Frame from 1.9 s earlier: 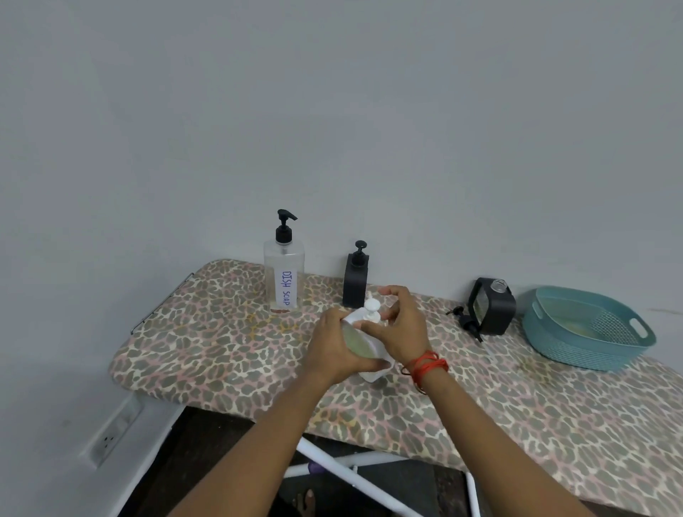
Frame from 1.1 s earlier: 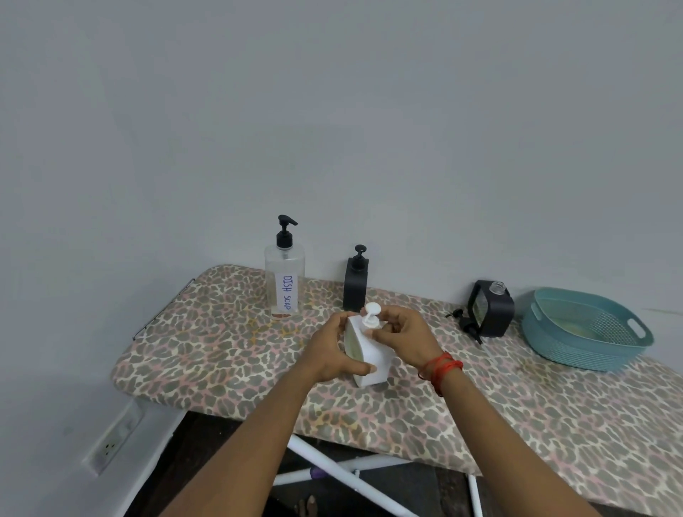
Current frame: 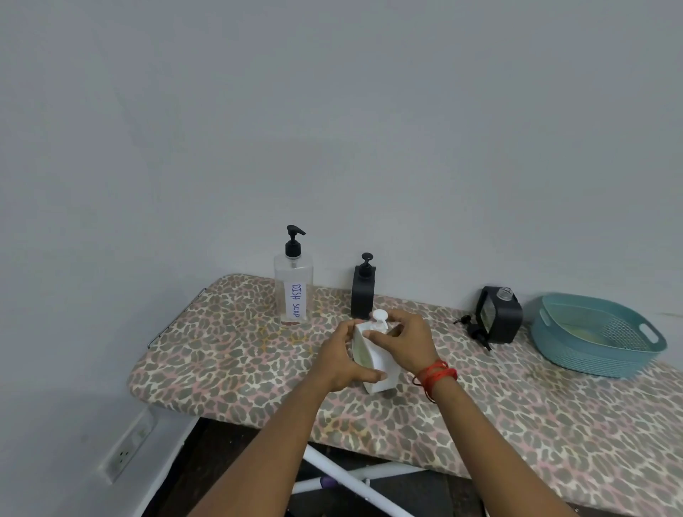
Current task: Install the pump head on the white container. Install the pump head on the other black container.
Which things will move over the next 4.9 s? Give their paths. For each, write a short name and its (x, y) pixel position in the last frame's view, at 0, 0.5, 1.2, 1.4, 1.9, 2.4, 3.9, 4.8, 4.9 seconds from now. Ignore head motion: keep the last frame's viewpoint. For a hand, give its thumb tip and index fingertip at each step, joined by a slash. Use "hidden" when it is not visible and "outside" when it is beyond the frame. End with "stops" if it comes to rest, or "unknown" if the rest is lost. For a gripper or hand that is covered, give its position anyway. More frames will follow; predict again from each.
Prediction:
white soap container: (376, 359) (376, 359) (377, 357) (376, 358) (380, 359) (403, 331) (416, 302) stops
white pump head: (379, 319) (377, 320) (378, 322) (376, 324) (382, 325) (408, 301) (419, 272) stops
black soap container: (498, 316) (498, 316) (498, 316) (498, 316) (498, 316) (498, 316) (499, 310) (409, 364) (407, 363)
left hand: (383, 378)/(362, 326) (381, 379)/(361, 326) (382, 377)/(361, 325) (379, 379)/(364, 325) (396, 395)/(378, 352) (409, 360)/(391, 332) (400, 382)/(396, 367) (423, 391)/(384, 333) (428, 394)/(385, 335)
right hand: (364, 334)/(373, 319) (357, 335)/(376, 315) (369, 318)/(376, 312) (378, 315)/(368, 308) (434, 316)/(424, 320) (463, 381)/(469, 381) (492, 313)/(507, 316) (405, 375)/(417, 355) (416, 367)/(421, 351)

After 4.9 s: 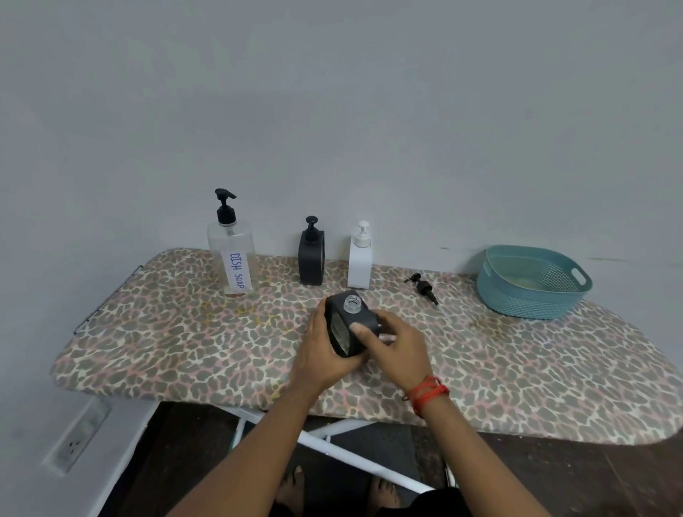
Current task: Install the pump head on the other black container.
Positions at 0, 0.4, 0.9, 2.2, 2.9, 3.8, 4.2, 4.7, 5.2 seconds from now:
black pump head: (423, 287) (413, 280) (407, 282) (352, 289) stops
right hand: (356, 326)/(365, 311) (410, 286)/(420, 285) (417, 288)/(419, 281) (337, 307)/(349, 297) (342, 310)/(343, 297) (330, 303)/(360, 275) (351, 310)/(358, 281) (348, 313)/(353, 282) (344, 311)/(346, 293)

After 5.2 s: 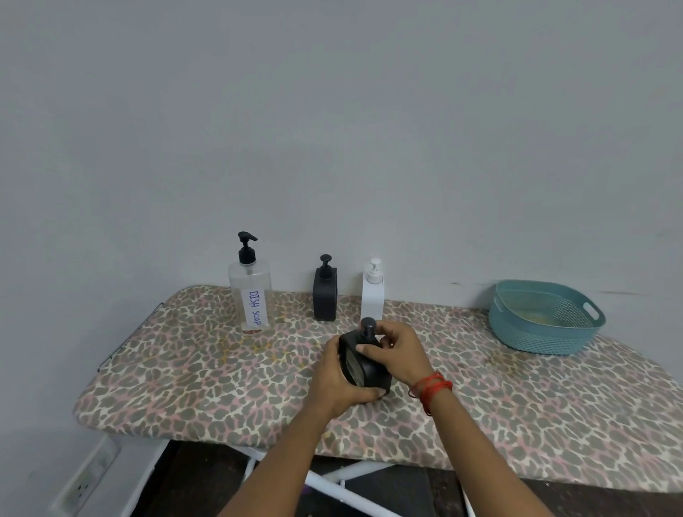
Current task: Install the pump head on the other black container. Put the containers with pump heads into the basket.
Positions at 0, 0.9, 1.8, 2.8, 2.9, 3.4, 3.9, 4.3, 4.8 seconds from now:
black soap container: (364, 361) (363, 361) (364, 366) (520, 276) (526, 282) (514, 304) stops
black pump head: (367, 329) (365, 328) (367, 330) (532, 246) (535, 252) (523, 284) stops
left hand: (382, 395)/(353, 341) (384, 396)/(352, 341) (363, 402)/(334, 355) (441, 377)/(409, 343) (441, 378)/(410, 344) (442, 379)/(410, 345) (441, 378)/(410, 345) stops
right hand: (359, 348)/(361, 330) (358, 328)/(364, 318) (361, 361)/(376, 340) (506, 263)/(526, 264) (513, 269)/(531, 270) (502, 296)/(519, 309) (454, 294)/(462, 291) (362, 283)/(385, 287) (367, 283)/(386, 284)

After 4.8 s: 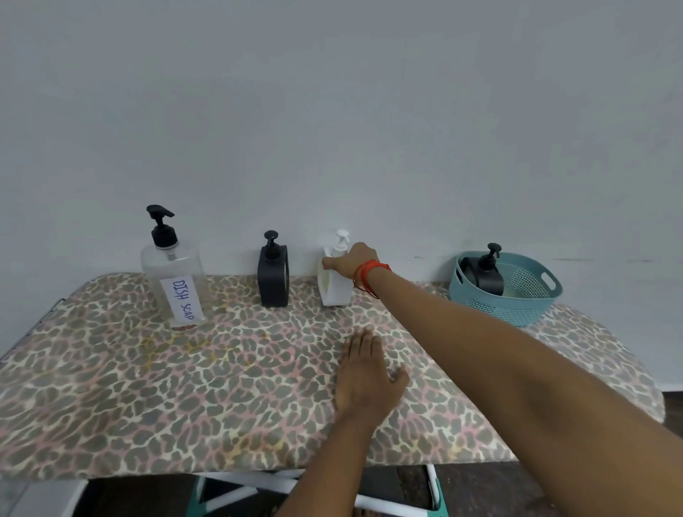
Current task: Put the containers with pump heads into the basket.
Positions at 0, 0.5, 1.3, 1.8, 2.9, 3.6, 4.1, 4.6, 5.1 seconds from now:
white soap container: (335, 279) (475, 219) (508, 279) stops
white pump head: (341, 240) (488, 182) (513, 252) (510, 255) stops
black pump dispenser: (273, 275) (273, 275) (273, 275) (273, 275) (273, 275) (296, 271) (503, 209) (556, 256) (529, 277)
left hand: (400, 364)/(370, 329) (460, 360)/(428, 320) (464, 357)/(434, 322) (464, 356)/(434, 321) (311, 355)/(281, 323) (300, 349)/(266, 317) (440, 358)/(406, 320) (459, 358)/(427, 322) (460, 360)/(428, 324)
right hand: (322, 262)/(343, 262) (464, 210)/(479, 211) (490, 271)/(506, 276) (490, 275)/(507, 286) (347, 277)/(369, 273) (283, 258)/(302, 258) (501, 196)/(512, 199) (557, 244)/(567, 247) (516, 270)/(531, 278)

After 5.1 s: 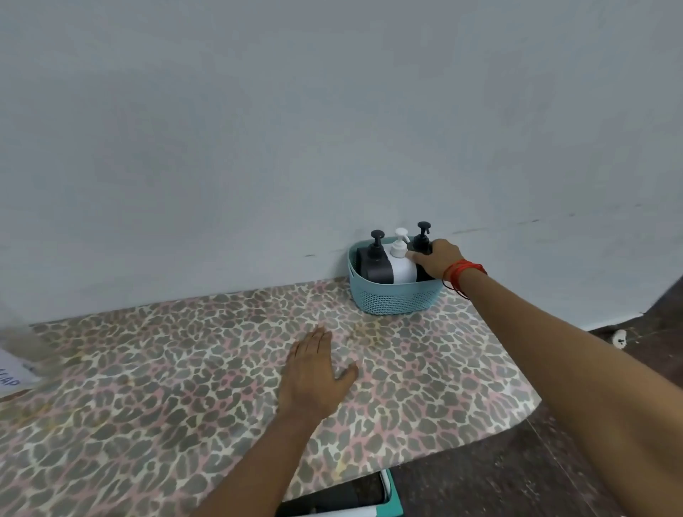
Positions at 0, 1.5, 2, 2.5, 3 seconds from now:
clear dish soap pump bottle: (15, 357) (15, 357) (15, 357) (12, 341) (190, 296)
left hand: (355, 360)/(325, 326) (316, 291)/(305, 271) (23, 444)/(14, 431) (5, 408)/outside (171, 343)/(167, 314)
right hand: (407, 253)/(425, 258) (401, 266)/(412, 263) (146, 397)/(171, 341) (49, 385)/(51, 336) (210, 332)/(207, 305)

